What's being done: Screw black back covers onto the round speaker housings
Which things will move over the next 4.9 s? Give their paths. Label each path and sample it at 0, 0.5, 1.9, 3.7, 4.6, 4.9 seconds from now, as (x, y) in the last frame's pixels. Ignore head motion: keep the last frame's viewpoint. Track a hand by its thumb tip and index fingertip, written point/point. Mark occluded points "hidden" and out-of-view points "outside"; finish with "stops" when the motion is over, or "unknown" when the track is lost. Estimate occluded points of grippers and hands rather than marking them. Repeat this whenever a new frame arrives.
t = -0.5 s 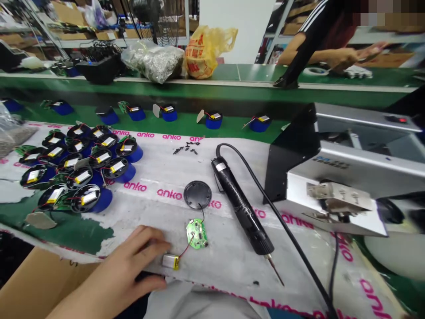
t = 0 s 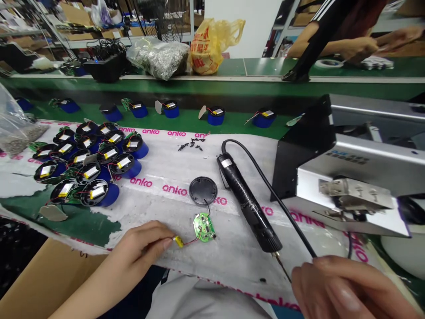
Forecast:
left hand: (170, 238)/(181, 247) (175, 240)/(183, 237) unknown

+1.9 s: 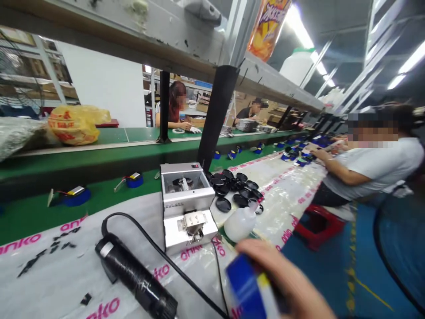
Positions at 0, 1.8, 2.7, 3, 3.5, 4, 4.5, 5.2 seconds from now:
small black plastic piece: hidden hidden hidden hidden (67, 237) outside outside hidden

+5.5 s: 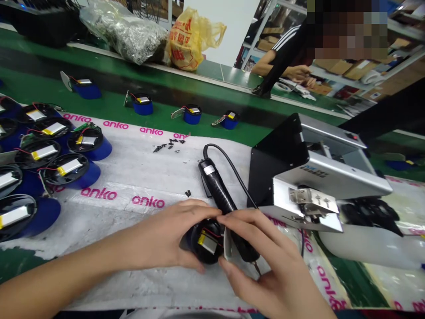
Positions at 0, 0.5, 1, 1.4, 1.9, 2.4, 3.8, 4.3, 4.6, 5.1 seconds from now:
round blue speaker housing: (205, 241) (208, 233) (205, 229) (204, 230) (202, 230) (202, 232) hidden hidden hidden (207, 233)
round black back cover: hidden hidden hidden hidden hidden hidden hidden outside outside (278, 250)
left hand: (202, 279)/(226, 214) (209, 241)/(222, 214) (212, 231)/(222, 218) (204, 250)/(220, 212) (210, 224)/(220, 211) (208, 229)/(215, 212) unknown
right hand: (229, 253)/(218, 225) (225, 264)/(227, 230) (221, 259)/(217, 224) (214, 244)/(204, 228) (219, 244)/(204, 225) (216, 239)/(202, 223) (367, 216)/(368, 205) unknown

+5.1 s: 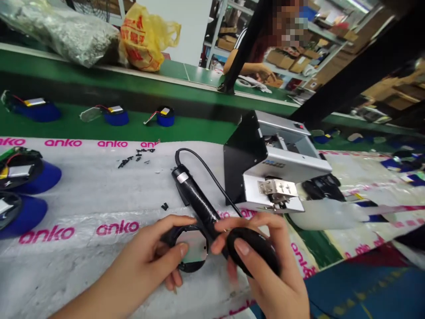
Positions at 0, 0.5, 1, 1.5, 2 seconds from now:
round blue speaker housing: (189, 247) (191, 247) (190, 247) (187, 247) (178, 246)
round black back cover: (253, 253) (224, 259) (219, 260) (206, 258) (186, 250)
left hand: (194, 242)/(194, 225) (193, 241)/(190, 227) (192, 241)/(191, 228) (191, 244)/(192, 231) (175, 247)/(193, 227)
right hand: (244, 241)/(251, 227) (214, 285)/(219, 239) (208, 280)/(213, 231) (204, 271)/(202, 227) (188, 273)/(180, 229)

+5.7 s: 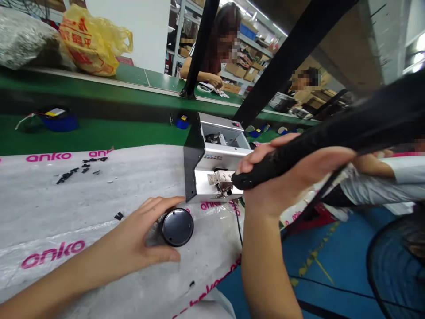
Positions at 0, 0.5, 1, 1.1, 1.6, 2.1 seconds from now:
black electric screwdriver: hidden (238, 184) (193, 199) (169, 202) hidden (185, 201)
round blue speaker housing: (174, 228) (176, 233) (173, 235) (174, 235) (175, 236) (179, 237)
round black back cover: (177, 227) (183, 234) (180, 234) (179, 236) (180, 235) (183, 238)
left hand: (185, 247)/(186, 204) (186, 261)/(189, 218) (189, 249)/(192, 219) (187, 230)/(185, 234) (183, 227)/(190, 232) (178, 225)/(190, 232)

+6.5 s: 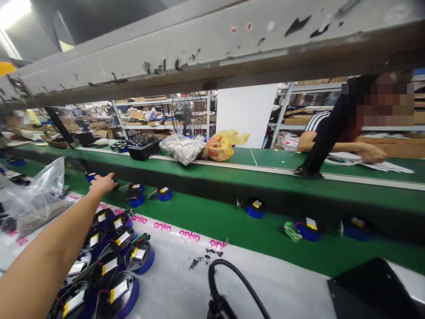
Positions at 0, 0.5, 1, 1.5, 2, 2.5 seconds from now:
round blue speaker housing: (110, 183) (113, 174) outside outside outside outside
small black plastic piece: hidden hidden hidden hidden (210, 290) outside
left hand: (123, 178)/(120, 173) (129, 171)/(127, 167) outside (204, 266)/(201, 259) (211, 294)/(210, 290) outside

